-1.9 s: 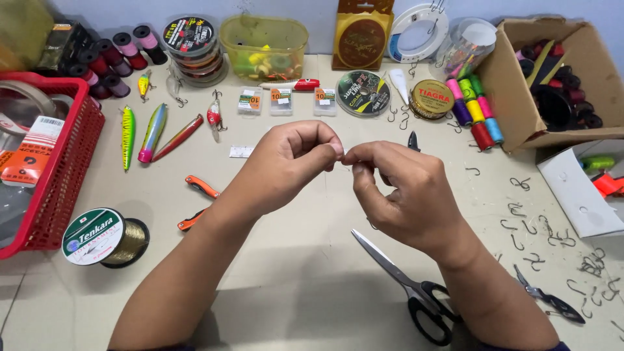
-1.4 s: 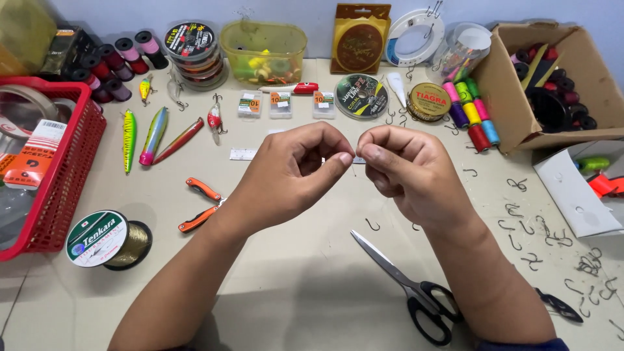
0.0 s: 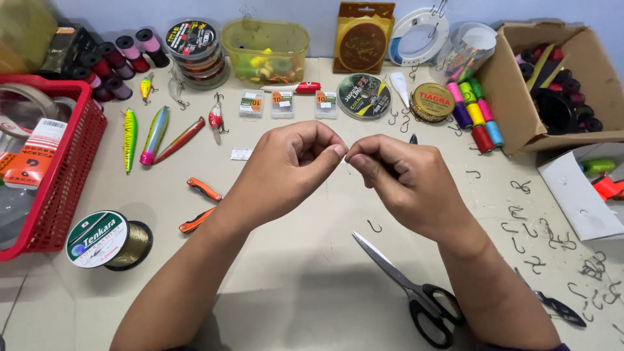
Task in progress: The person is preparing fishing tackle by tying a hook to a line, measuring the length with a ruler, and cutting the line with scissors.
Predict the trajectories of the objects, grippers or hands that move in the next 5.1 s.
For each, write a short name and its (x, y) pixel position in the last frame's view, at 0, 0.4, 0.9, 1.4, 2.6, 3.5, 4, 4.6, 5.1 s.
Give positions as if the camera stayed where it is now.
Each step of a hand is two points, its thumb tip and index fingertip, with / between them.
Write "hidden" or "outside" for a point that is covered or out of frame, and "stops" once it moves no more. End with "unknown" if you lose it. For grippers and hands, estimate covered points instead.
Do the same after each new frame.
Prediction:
left hand: (339, 150)/(339, 163) (335, 150)/(342, 161) (349, 166)/(343, 174) (346, 160)/(344, 167) (332, 161)/(333, 165) (339, 153)/(341, 168) (342, 151)/(345, 165) (334, 149)/(335, 165) (339, 154)/(345, 156)
right hand: (354, 160)/(352, 161) (354, 163)/(351, 158) (359, 158)/(352, 171) (361, 154)/(355, 166) (361, 166)/(350, 157) (368, 162)/(356, 165) (369, 152)/(356, 149) (361, 161)/(346, 162) (362, 166)/(350, 174)

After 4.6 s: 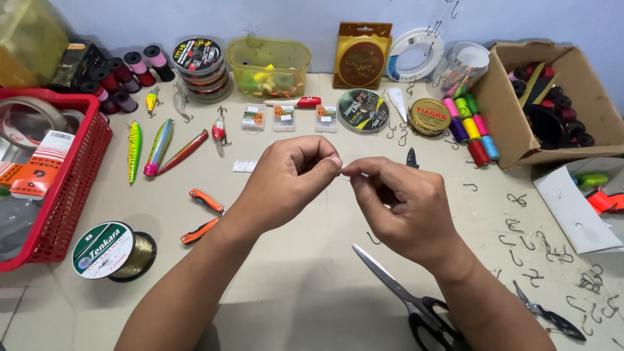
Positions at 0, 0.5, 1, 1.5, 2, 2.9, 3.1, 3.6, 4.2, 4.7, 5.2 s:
small fishing hook with thin line: (342, 173) (351, 172) (355, 176) (354, 173) (348, 173) (353, 174) (356, 167) (350, 166) (345, 169) (352, 171) (354, 171)
left hand: (334, 162)/(336, 178) (339, 167)/(345, 169) (343, 178)/(349, 177) (347, 171)/(346, 181) (342, 165)/(343, 180) (348, 163)/(341, 182) (351, 168)/(349, 173) (344, 163)/(332, 181) (340, 159)/(331, 178) (341, 169)/(346, 177) (342, 173)/(348, 172)
right hand: (360, 174)/(346, 175) (361, 178)/(350, 186) (368, 172)/(355, 182) (366, 169)/(361, 180) (358, 171)/(357, 164) (360, 177)/(356, 180) (367, 165)/(363, 173) (358, 167)/(360, 162) (350, 171)/(351, 171) (360, 178)/(351, 184) (358, 173)/(349, 179)

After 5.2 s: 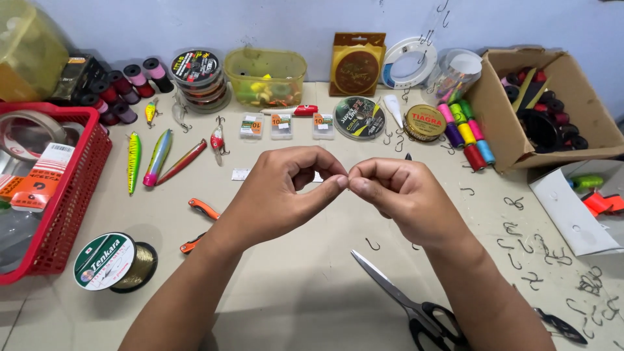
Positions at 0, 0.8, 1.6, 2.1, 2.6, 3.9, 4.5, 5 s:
small fishing hook with thin line: (348, 179) (346, 185) (346, 188) (345, 185) (345, 183) (350, 185) (357, 187) (357, 192)
left hand: (337, 183)/(343, 182) (341, 185)/(343, 184) (338, 193)/(339, 191) (336, 184)/(341, 187) (339, 187)/(340, 189) (342, 180)/(343, 182) (350, 178)/(355, 182) (355, 181)/(353, 184)
right hand: (353, 182)/(345, 187) (359, 187)/(349, 191) (353, 184)/(344, 190) (355, 185)/(351, 190) (356, 185)/(352, 181) (357, 186)/(350, 185) (364, 190)/(358, 193) (362, 194)/(355, 194)

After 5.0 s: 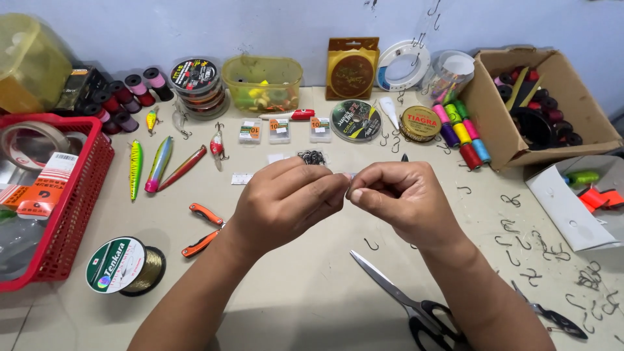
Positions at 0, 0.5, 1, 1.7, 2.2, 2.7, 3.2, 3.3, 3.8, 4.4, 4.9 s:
small fishing hook with thin line: (348, 190) (348, 192) (347, 185) (346, 187) (352, 183) (343, 187) (344, 180) (344, 181) (347, 181) stops
left hand: (346, 179)/(344, 182) (340, 186)/(340, 192) (339, 179)/(343, 179) (341, 180)/(343, 154) (339, 179)/(346, 176) (338, 185)/(337, 185) (334, 181)/(340, 183) (335, 181)/(341, 183) (339, 181)/(343, 185) (341, 178)/(345, 177) (336, 182)/(342, 182)
right hand: (354, 192)/(348, 193) (352, 196)/(349, 199) (351, 194)/(352, 197) (351, 186)/(352, 192) (354, 186)/(357, 193) (348, 186)/(348, 192) (354, 182)/(350, 170) (353, 183)/(346, 179) (368, 179)/(351, 184) (357, 175)/(356, 176) (360, 177)/(350, 176)

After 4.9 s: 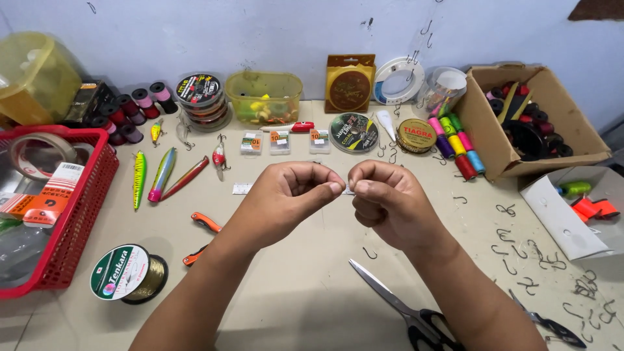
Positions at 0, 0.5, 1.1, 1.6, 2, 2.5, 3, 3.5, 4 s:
left hand: (335, 191)/(340, 191) (331, 195)/(337, 197) (336, 199)/(344, 199) (341, 203)/(347, 205) (343, 208)/(349, 210) (342, 211)/(348, 212) (332, 202)/(339, 202) (333, 198)/(339, 195) (336, 194)/(342, 191)
right hand: (358, 187)/(349, 186) (345, 203)/(343, 200) (365, 184)/(356, 176) (363, 188)/(355, 182) (364, 189)/(355, 181) (370, 190)/(364, 183) (367, 178)/(369, 171) (374, 171)/(374, 170) (368, 167)/(373, 165)

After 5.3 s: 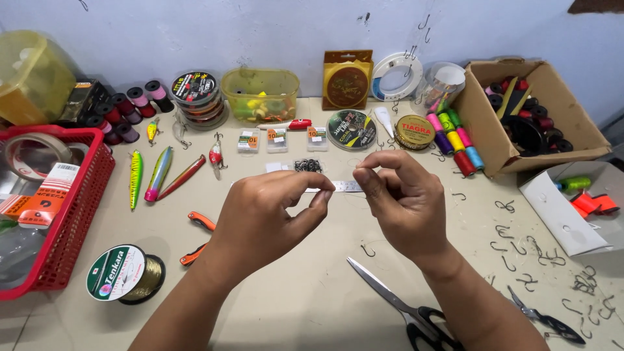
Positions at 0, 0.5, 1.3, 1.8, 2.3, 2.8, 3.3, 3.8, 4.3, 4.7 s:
small fishing hook with thin line: (344, 182) (345, 183) (330, 187) (332, 192) (333, 192) (333, 188) (335, 184) (335, 181) (334, 178) (335, 175)
left hand: (324, 192)/(331, 187) (324, 193)/(332, 187) (322, 190)/(321, 189) (319, 188)/(316, 190) (318, 189)/(315, 190) (313, 187)/(312, 185) (310, 185)/(309, 183) (300, 182)/(304, 179) (284, 179)/(291, 175) (281, 179)/(288, 174)
right hand: (360, 171)/(362, 173) (360, 173)/(360, 173) (351, 189)/(344, 170) (343, 199)/(346, 199) (347, 197)/(357, 204) (352, 196)/(351, 193) (358, 191)/(356, 189) (363, 187)/(361, 187) (371, 184)/(369, 184) (376, 179)/(378, 180)

